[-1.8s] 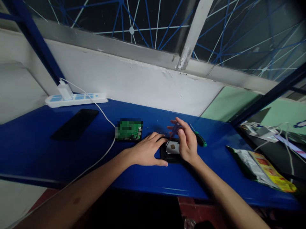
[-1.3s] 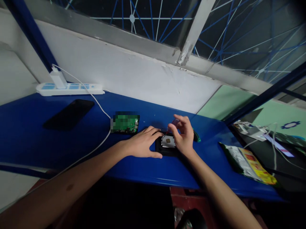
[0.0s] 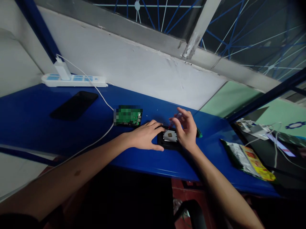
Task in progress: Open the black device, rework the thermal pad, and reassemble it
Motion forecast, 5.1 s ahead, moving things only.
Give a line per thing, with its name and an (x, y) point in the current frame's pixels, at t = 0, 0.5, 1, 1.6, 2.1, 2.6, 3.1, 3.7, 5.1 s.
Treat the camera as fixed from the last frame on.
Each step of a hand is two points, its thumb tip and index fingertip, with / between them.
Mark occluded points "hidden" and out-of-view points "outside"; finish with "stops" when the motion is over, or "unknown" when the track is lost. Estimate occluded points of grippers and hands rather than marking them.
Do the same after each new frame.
screwdriver with clear blue and red handle: (173, 123) (170, 124) (171, 123) (167, 124) (166, 125) (174, 122) (189, 116) (179, 119) (198, 121)
green circuit board: (128, 116) (128, 116) (128, 116) (128, 116) (128, 116) (128, 116) (128, 116) (128, 116) (136, 119)
left hand: (163, 151)/(166, 133) (164, 151)/(166, 133) (164, 151)/(166, 133) (164, 151)/(166, 133) (163, 151)/(166, 132) (164, 151)/(166, 130) (164, 152)/(165, 132) (164, 152)/(164, 133) (148, 131)/(149, 112)
right hand: (175, 119)/(177, 108) (175, 120)/(175, 109) (179, 120)/(176, 109) (177, 120)/(175, 111) (172, 119)/(171, 113) (175, 121)/(176, 110) (186, 111)/(187, 105) (177, 119)/(179, 116) (193, 115)/(195, 110)

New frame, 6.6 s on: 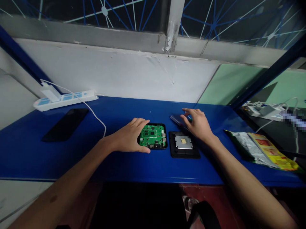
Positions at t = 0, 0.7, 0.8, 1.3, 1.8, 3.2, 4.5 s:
green circuit board: (153, 137) (152, 136) (152, 136) (152, 136) (153, 136) (154, 132) (154, 127)
black plastic device case tray: (153, 137) (153, 137) (152, 137) (152, 138) (152, 139) (151, 145) (151, 145)
left hand: (149, 152)/(151, 121) (148, 151)/(150, 121) (148, 152)/(150, 121) (148, 152)/(149, 121) (148, 154)/(151, 122) (149, 151)/(150, 116) (150, 142)/(148, 110)
right hand: (181, 116)/(181, 110) (166, 143)/(165, 127) (164, 151)/(163, 131) (162, 156)/(162, 134) (163, 157)/(164, 135) (166, 139)/(163, 120) (161, 142)/(168, 110)

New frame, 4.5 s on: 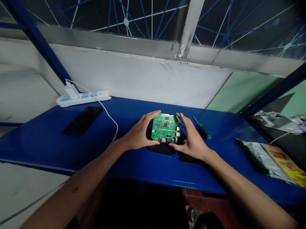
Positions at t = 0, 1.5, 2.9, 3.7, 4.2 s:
green circuit board: (165, 128) (165, 129) (172, 130) (168, 124) (168, 127)
left hand: (160, 143)/(161, 112) (159, 142)/(161, 113) (171, 153)/(166, 110) (166, 141)/(163, 105) (163, 139)/(168, 110)
right hand: (171, 144)/(180, 113) (171, 144)/(181, 113) (167, 153)/(182, 113) (173, 142)/(188, 109) (174, 142)/(184, 110)

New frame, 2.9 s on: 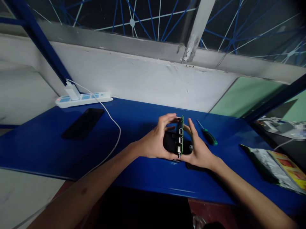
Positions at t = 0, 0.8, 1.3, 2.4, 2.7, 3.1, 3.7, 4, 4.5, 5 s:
green circuit board: (181, 136) (175, 129) (174, 132) (174, 135) (174, 137) (175, 138) (176, 135) (175, 132) (174, 134) (174, 135)
left hand: (179, 161)/(176, 116) (173, 147)/(171, 110) (168, 144)/(176, 116) (169, 149)/(178, 118) (172, 151)/(183, 121) (174, 151)/(185, 123) (179, 161)/(176, 114) (176, 154)/(173, 111) (170, 147)/(179, 118) (171, 148)/(179, 119)
right hand: (174, 160)/(190, 118) (179, 148)/(196, 114) (180, 148)/(192, 116) (179, 149)/(190, 117) (177, 151)/(189, 119) (176, 152)/(194, 119) (175, 159)/(192, 117) (177, 152)/(194, 116) (179, 149)/(191, 116) (177, 150)/(189, 118)

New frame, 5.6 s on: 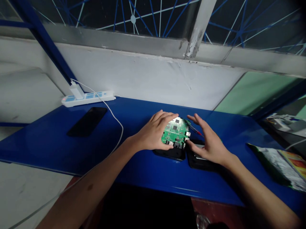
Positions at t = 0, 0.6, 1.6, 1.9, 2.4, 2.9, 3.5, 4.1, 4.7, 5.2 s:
green circuit board: (175, 133) (175, 136) (172, 140) (171, 141) (171, 142) (171, 143) (170, 144) stops
black plastic device case tray: (171, 151) (171, 151) (170, 143) (169, 144) stops
left hand: (172, 147)/(181, 114) (171, 149)/(182, 117) (162, 161)/(166, 121) (162, 160)/(166, 121) (163, 161)/(166, 125) (163, 161)/(166, 127) (164, 162)/(167, 129) (163, 163)/(168, 132) (162, 162)/(169, 132) (162, 164)/(169, 136)
right hand: (188, 141)/(194, 114) (187, 144)/(188, 119) (187, 149)/(186, 120) (186, 151)/(185, 120) (186, 152)/(184, 121) (186, 152)/(183, 122) (185, 153)/(181, 124) (183, 151)/(178, 127) (183, 150)/(177, 130) (184, 149)/(177, 131)

